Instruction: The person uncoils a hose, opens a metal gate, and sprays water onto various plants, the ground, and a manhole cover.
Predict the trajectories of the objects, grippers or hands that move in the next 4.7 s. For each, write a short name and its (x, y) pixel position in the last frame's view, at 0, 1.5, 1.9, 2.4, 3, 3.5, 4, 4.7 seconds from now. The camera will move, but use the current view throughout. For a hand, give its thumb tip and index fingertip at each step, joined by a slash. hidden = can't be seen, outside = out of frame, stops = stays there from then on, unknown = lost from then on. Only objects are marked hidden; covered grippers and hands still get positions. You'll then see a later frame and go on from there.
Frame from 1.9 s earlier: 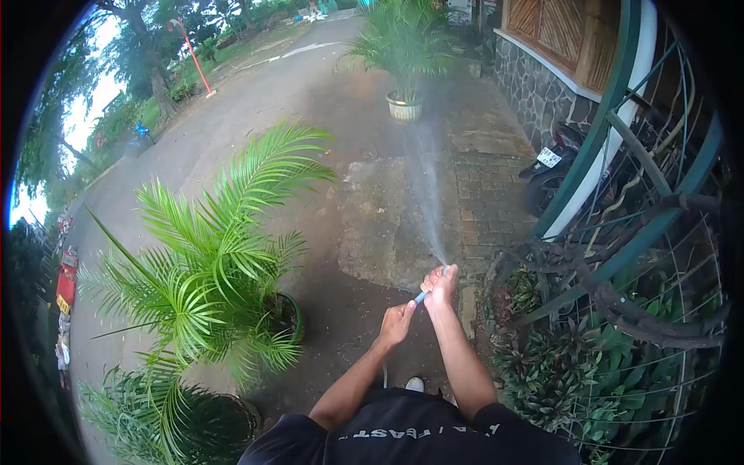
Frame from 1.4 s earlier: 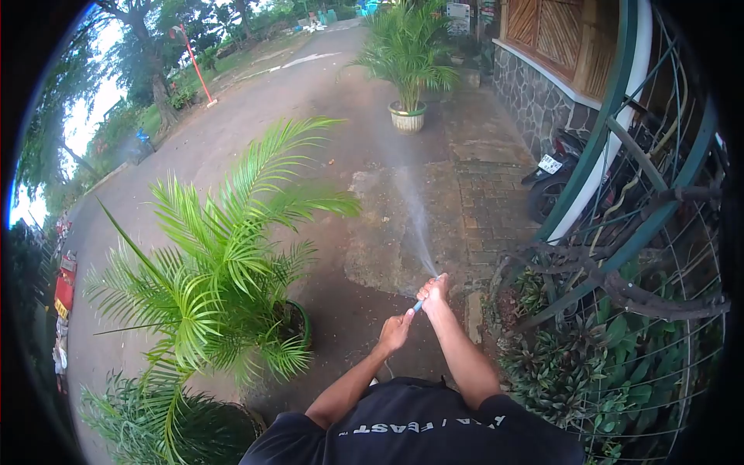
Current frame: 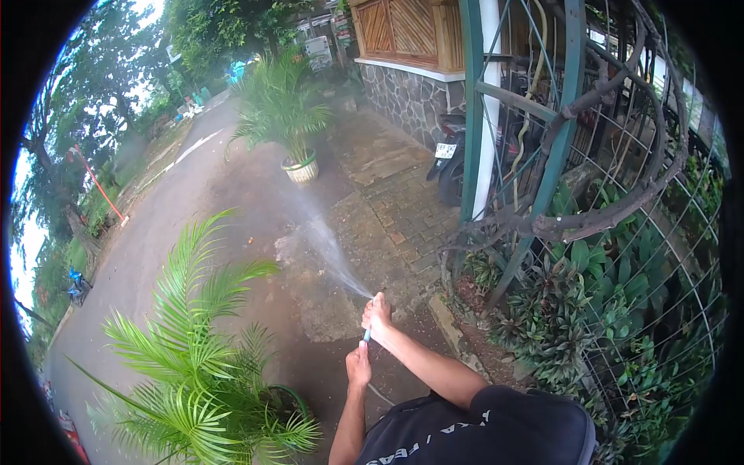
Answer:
light blue garden hose: (367, 336) (353, 382) (363, 391) (438, 431) (455, 460) outside outside outside
left hand: (363, 343)/(365, 361) (349, 387)/(353, 403) (359, 398)/(362, 413) (435, 439)/(433, 452) outside outside outside outside
right hand: (380, 291)/(371, 307) (366, 341)/(358, 356) (378, 349)/(371, 365) (452, 388)/(450, 404) (475, 417)/(471, 437) outside outside outside

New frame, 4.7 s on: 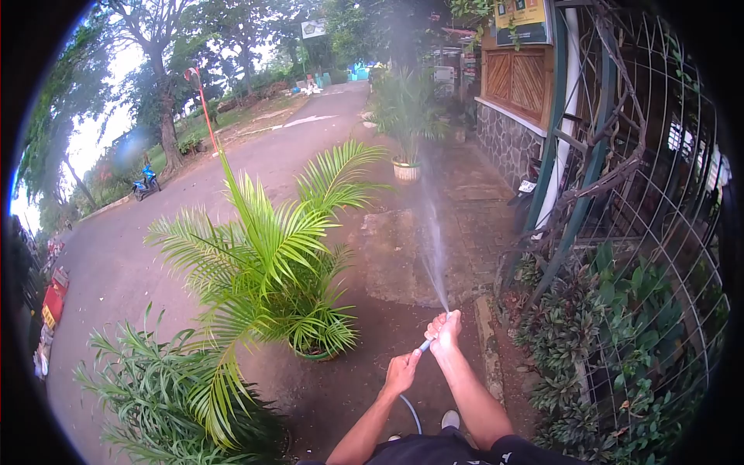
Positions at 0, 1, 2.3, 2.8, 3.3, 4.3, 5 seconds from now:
light blue garden hose: (424, 345) (425, 351) (418, 335) (415, 332) (413, 343) (406, 346) (400, 392)
left hand: (418, 351)/(411, 367) (419, 357)/(411, 373) (412, 341)/(406, 358) (411, 341)/(405, 353) (409, 349)/(404, 364) (401, 356)/(395, 369) (396, 400)/(390, 415)
right hand: (452, 310)/(445, 322) (452, 313)/(445, 326) (445, 297)/(438, 309) (443, 289)/(438, 303) (440, 305)/(431, 316) (435, 307)/(423, 321) (423, 356)/(416, 367)

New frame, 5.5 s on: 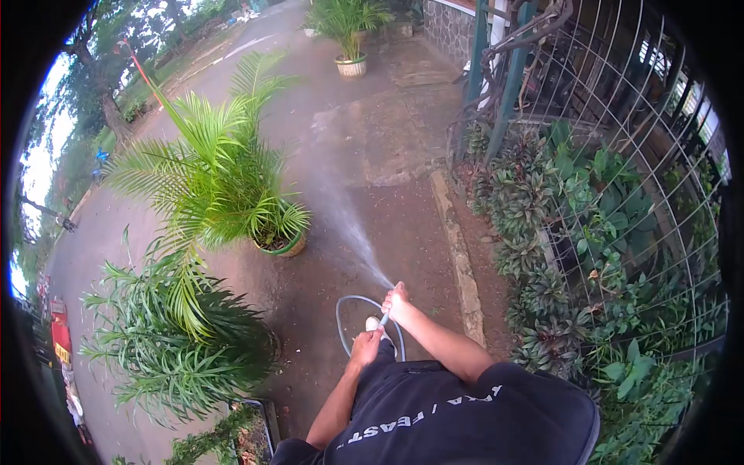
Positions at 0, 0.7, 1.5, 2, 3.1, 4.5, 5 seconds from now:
light blue garden hose: (384, 321) (416, 361) outside outside outside outside outside
left hand: (380, 327)/(376, 343) (411, 371)/(403, 387) outside outside outside outside outside
right hand: (400, 281)/(392, 293) (440, 317)/(436, 331) (407, 448)/(394, 459) outside outside outside outside

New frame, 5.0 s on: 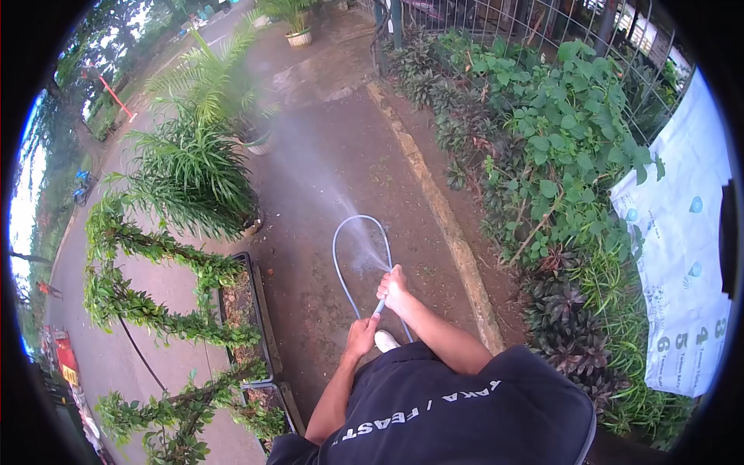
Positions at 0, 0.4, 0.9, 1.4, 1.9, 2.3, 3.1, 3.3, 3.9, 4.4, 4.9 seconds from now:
light blue garden hose: (379, 307) (375, 314) (374, 313) (403, 321) (445, 348) (452, 359) (416, 431) (405, 451) outside outside outside
left hand: (375, 315)/(371, 332) (371, 321)/(366, 338) (370, 321)/(366, 339) (402, 330)/(394, 347) (448, 357)/(439, 372) (453, 368)/(445, 385) (413, 440)/(405, 448) (401, 460)/outside outside outside outside
right hand: (394, 266)/(390, 278) (392, 270)/(385, 284) (391, 268)/(383, 283) (419, 276)/(413, 291) (455, 304)/(451, 319) (462, 315)/(459, 329) (432, 394)/(427, 407) (425, 416)/(418, 430) (433, 439)/(422, 453) (459, 455)/outside (492, 462)/outside

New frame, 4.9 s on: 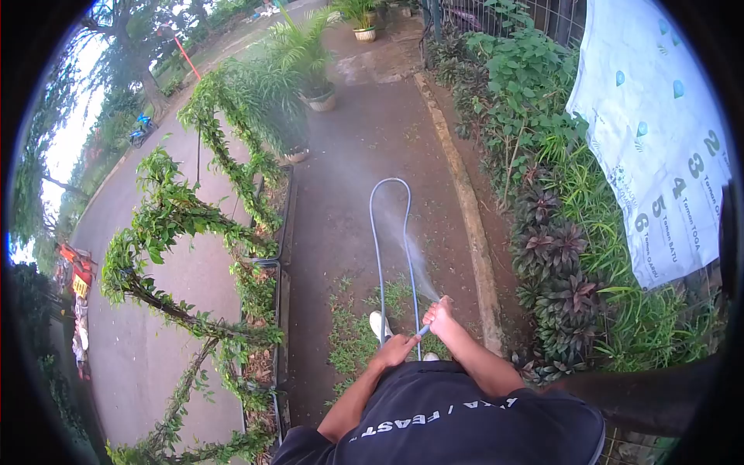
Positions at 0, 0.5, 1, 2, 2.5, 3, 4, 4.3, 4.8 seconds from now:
light blue garden hose: (423, 331) (425, 351) (391, 361) (357, 391) (353, 396) (355, 404) (408, 421) (428, 430) (444, 438)
left hand: (418, 336)/(405, 351) (421, 359)/(409, 374) (384, 371)/(375, 383) (348, 401)/(339, 408) (345, 404)/(336, 411) (345, 413)/(338, 420) (400, 434)/(393, 441) (421, 443)/(409, 451) (439, 449)/(428, 457)
right hand: (444, 294)/(436, 306) (451, 312)/(442, 325) (422, 324)/(411, 337) (388, 357)/(376, 368) (383, 362)/(372, 375) (384, 370)/(373, 382) (433, 383)/(425, 397) (449, 392)/(444, 405) (466, 400)/(461, 414)

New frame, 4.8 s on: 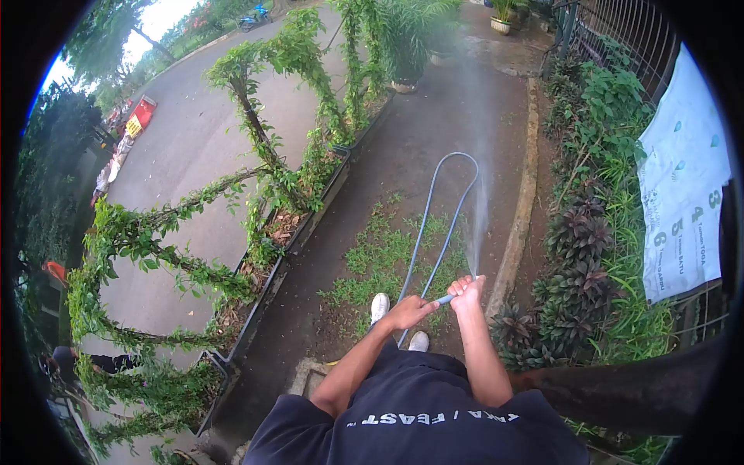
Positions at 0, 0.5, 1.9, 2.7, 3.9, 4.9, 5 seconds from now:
light blue garden hose: (444, 300) (440, 295) (446, 290) (417, 322) outside hidden hidden
left hand: (436, 303)/(419, 316) (432, 299)/(414, 311) (435, 295)/(435, 299) (412, 332)/(413, 326) outside/(311, 460) outside outside
right hand: (478, 273)/(470, 282) (472, 272)/(463, 279) (485, 263)/(471, 270) (463, 308)/(453, 320) outside unknown

